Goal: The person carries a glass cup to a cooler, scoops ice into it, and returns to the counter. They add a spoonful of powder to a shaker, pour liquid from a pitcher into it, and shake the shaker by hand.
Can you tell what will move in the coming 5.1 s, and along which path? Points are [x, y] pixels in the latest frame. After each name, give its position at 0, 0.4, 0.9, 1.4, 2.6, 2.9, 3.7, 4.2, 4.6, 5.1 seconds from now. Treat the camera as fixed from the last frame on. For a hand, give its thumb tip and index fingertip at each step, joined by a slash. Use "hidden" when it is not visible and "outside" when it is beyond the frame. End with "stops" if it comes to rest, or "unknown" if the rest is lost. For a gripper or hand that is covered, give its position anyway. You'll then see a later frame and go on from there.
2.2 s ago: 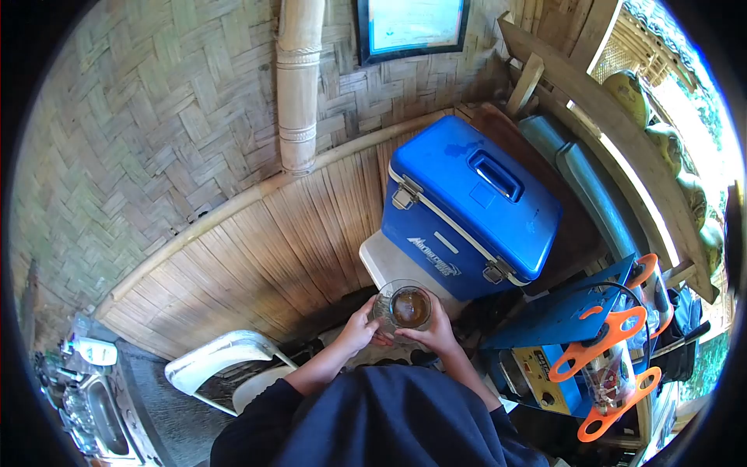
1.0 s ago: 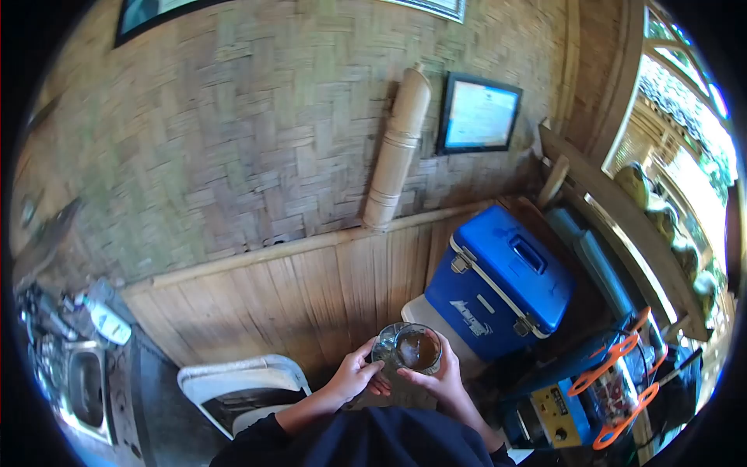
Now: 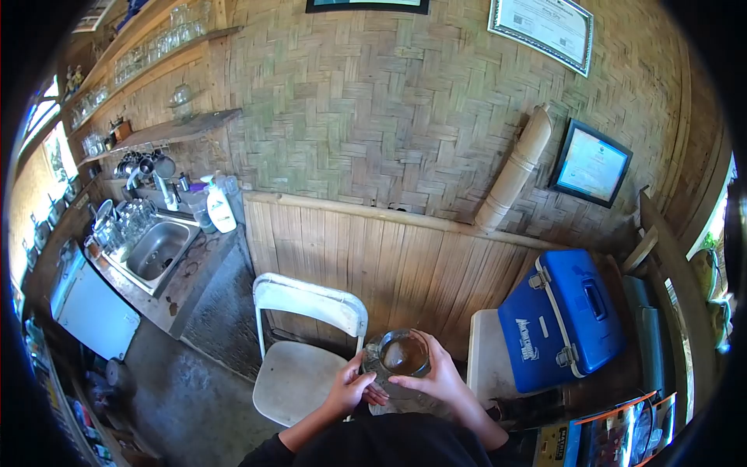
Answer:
glass cup of tea with saucer: [403, 356] [347, 342] [330, 346] [321, 393] outside outside outside [122, 451] [97, 445] hidden
left hand: [373, 373]/[369, 349] [322, 364]/[316, 338] [311, 373]/[295, 354] [317, 422]/[294, 411] outside outside outside outside [112, 463]/[110, 466] unknown
right hand: [393, 380]/[417, 333] [338, 371]/[352, 319] [335, 372]/[328, 312] [337, 415]/[306, 364] outside outside outside [130, 454]/[103, 442] unknown

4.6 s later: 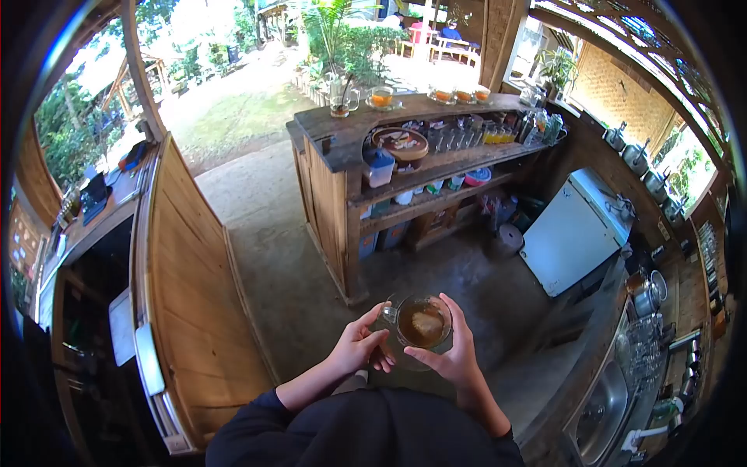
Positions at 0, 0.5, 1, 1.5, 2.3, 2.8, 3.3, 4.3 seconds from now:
glass cup of tea with saucer: [421, 323] [453, 209] [490, 162] [472, 123] [434, 98] [424, 95] [418, 96] [413, 95]
left hand: [386, 332]/[387, 303] [427, 210]/[428, 197] [474, 162]/[470, 154] [462, 126]/[455, 121] [430, 104]/[420, 99] [423, 102]/[414, 98] [418, 103]/[408, 100] [418, 104]/[404, 103]
right hand: [409, 350]/[444, 296] [446, 219]/[471, 184] [491, 163]/[504, 141] [478, 124]/[480, 106] [446, 97]/[433, 81] [437, 95]/[420, 83] [430, 96]/[415, 84] [423, 96]/[410, 83]

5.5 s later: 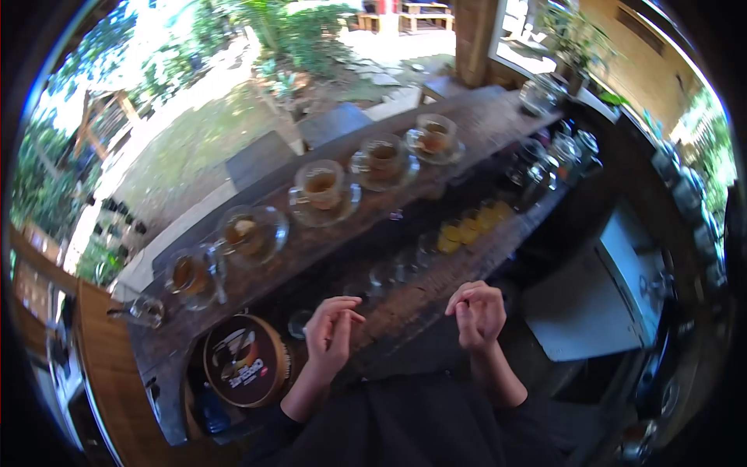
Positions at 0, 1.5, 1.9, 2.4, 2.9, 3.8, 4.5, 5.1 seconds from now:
metal teaspoon: hidden hidden hidden [579, 77] [581, 75] [625, 161] [534, 239] [398, 296]
left hand: [345, 312]/[353, 304] [575, 199]/[578, 198] [564, 198]/[565, 195] [572, 195]/[571, 194] [569, 186]/[568, 184] [594, 198]/[594, 198] [547, 267]/[545, 258] [447, 331]/[450, 322]
right hand: [457, 304]/[465, 294] [607, 206]/[606, 201] [619, 128]/[617, 123] [582, 81]/[584, 74] [586, 80]/[589, 73] [631, 168]/[631, 151] [558, 246]/[552, 228] [435, 309]/[421, 307]

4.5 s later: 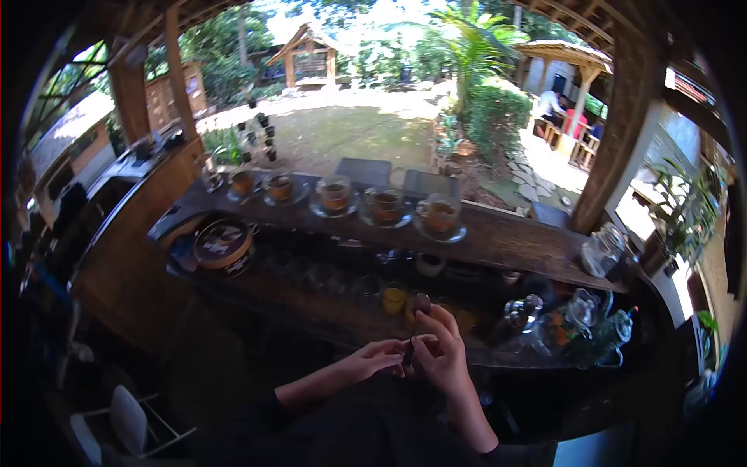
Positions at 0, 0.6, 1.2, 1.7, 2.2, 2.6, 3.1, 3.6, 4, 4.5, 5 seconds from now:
metal teaspoon: [416, 326] [285, 254] [302, 206] [292, 197] stops
steel shaker body: [514, 320] [514, 320] [514, 320] [514, 320] [514, 320] [514, 320] [514, 320] [506, 326] [506, 328] [466, 319] [305, 276]
steel shaker lid: [528, 307] [528, 307] [528, 307] [528, 307] [528, 307] [528, 307] [528, 307] [523, 310] [520, 314] [496, 305] [303, 242]
left hand: [401, 356]/[413, 353] [280, 293]/[290, 295] [274, 243]/[283, 245] [235, 241]/[243, 243] [227, 243]/[235, 244] [240, 249]/[247, 252] [315, 293]/[323, 296] [385, 331]/[392, 334] [378, 327]/[385, 330] [354, 310]/[365, 295] [292, 302]/[298, 254]
right hand: [418, 341]/[417, 314] [284, 269]/[279, 260] [291, 217]/[289, 214] [284, 209]/[282, 209] [282, 206]/[282, 206] [287, 230]/[297, 221] [447, 282]/[480, 272] [506, 318]/[537, 296] [500, 323]/[535, 302] [456, 325]/[506, 285] [275, 280]/[302, 213]

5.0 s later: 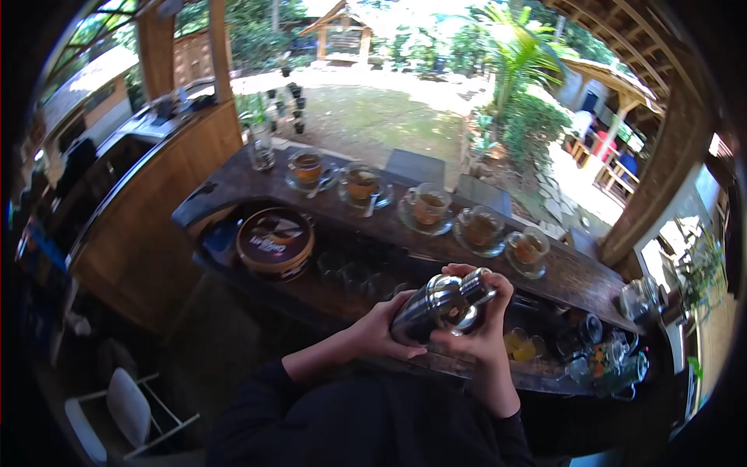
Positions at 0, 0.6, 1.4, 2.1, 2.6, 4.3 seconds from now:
steel shaker body: [421, 315] [408, 301] [425, 306] [422, 310] [410, 319] [422, 324]
steel shaker lid: [462, 295] [434, 263] [458, 272] [455, 275] [445, 284] [454, 290]
left hand: [422, 353]/[427, 294] [420, 329]/[410, 294] [430, 337]/[426, 306] [427, 348]/[419, 303] [412, 349]/[415, 306] [420, 354]/[419, 317]
right hand: [432, 343]/[484, 270] [424, 293]/[449, 236] [451, 291]/[472, 252] [444, 301]/[463, 249] [431, 317]/[458, 255] [445, 315]/[465, 264]

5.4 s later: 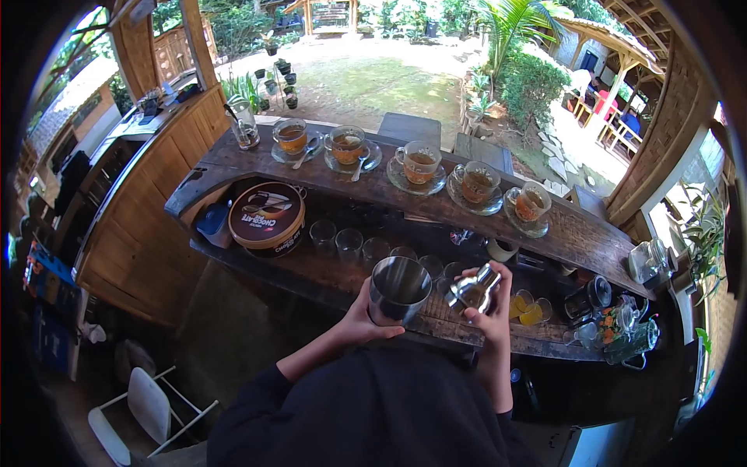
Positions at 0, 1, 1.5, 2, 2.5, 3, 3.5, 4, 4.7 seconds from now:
steel shaker body: [398, 292] [422, 295] stops
steel shaker lid: [475, 290] [455, 312] [449, 315] [441, 316] [436, 310] [437, 305] [443, 302] stops
small plastic powder container: [216, 228] [216, 228] [216, 228] [214, 226] [204, 230] [304, 276] [336, 279] stops
blue plastic lid: [211, 219] [211, 219] [211, 219] [211, 219] [197, 221] [304, 267] [336, 270] [332, 270] [316, 254]
small metal scoop spoon: hidden hidden hidden hidden [215, 206] [334, 288] [362, 289] [362, 289] [347, 277]
left hand: [403, 331]/[395, 278] [425, 322]/[415, 278] [367, 310]/[355, 284] [222, 237]/[197, 219] [211, 237]/[192, 220] [301, 297]/[307, 259] [332, 300]/[338, 265] [330, 297]/[336, 261] [304, 274]/[322, 250]
right hand: [467, 313]/[491, 263] [438, 326]/[466, 303] [439, 327]/[471, 302] [453, 324]/[476, 303] [459, 320]/[477, 303] [467, 316]/[475, 305] [485, 323]/[487, 315] [357, 300]/[377, 278] [348, 284]/[351, 272]

